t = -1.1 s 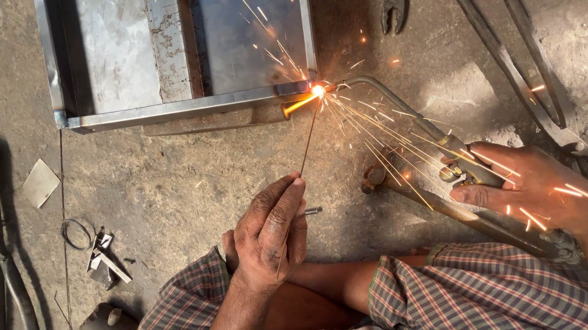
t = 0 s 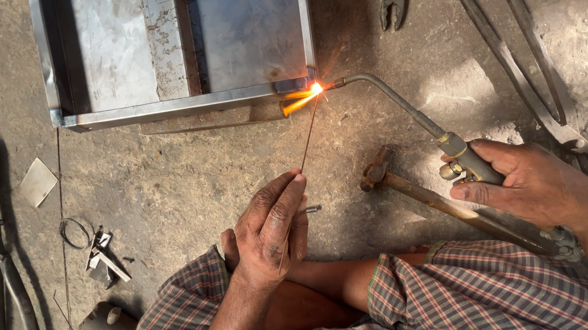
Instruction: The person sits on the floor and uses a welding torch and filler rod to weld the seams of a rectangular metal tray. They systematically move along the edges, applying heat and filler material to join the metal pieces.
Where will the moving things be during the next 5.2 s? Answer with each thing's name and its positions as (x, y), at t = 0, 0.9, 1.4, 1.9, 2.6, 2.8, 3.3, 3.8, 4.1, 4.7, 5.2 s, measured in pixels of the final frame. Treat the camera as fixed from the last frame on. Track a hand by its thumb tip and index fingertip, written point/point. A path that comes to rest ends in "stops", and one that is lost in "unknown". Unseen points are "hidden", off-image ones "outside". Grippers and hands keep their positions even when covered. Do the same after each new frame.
thin metal filler rod: (302, 169) (304, 167) (305, 166) (306, 163) (307, 162) (308, 162) stops
left hand: (304, 196)/(301, 178) (306, 193)/(304, 175) (306, 193)/(305, 174) (305, 192)/(305, 173) (307, 189)/(307, 170) (309, 188)/(308, 170) (309, 186)/(309, 169) (309, 186)/(309, 169) stops

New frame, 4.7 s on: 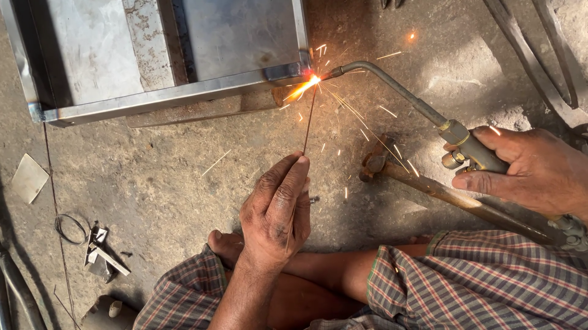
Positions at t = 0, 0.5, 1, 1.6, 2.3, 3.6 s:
gas welding torch: (447, 126) (447, 127) (447, 128) (447, 128) (448, 128) (463, 134)
thin metal filler rod: (304, 151) (305, 150) (305, 149) (305, 149) (305, 148) (317, 168)
left hand: (305, 177)/(304, 160) (306, 175)/(305, 158) (307, 175)/(306, 158) (307, 174)/(306, 157) (306, 172)/(306, 155) (319, 193)/(319, 167)
right hand: (456, 183)/(465, 160) (456, 186)/(462, 165) (458, 186)/(462, 165) (456, 186)/(458, 164) (454, 187)/(460, 163) (470, 196)/(482, 165)

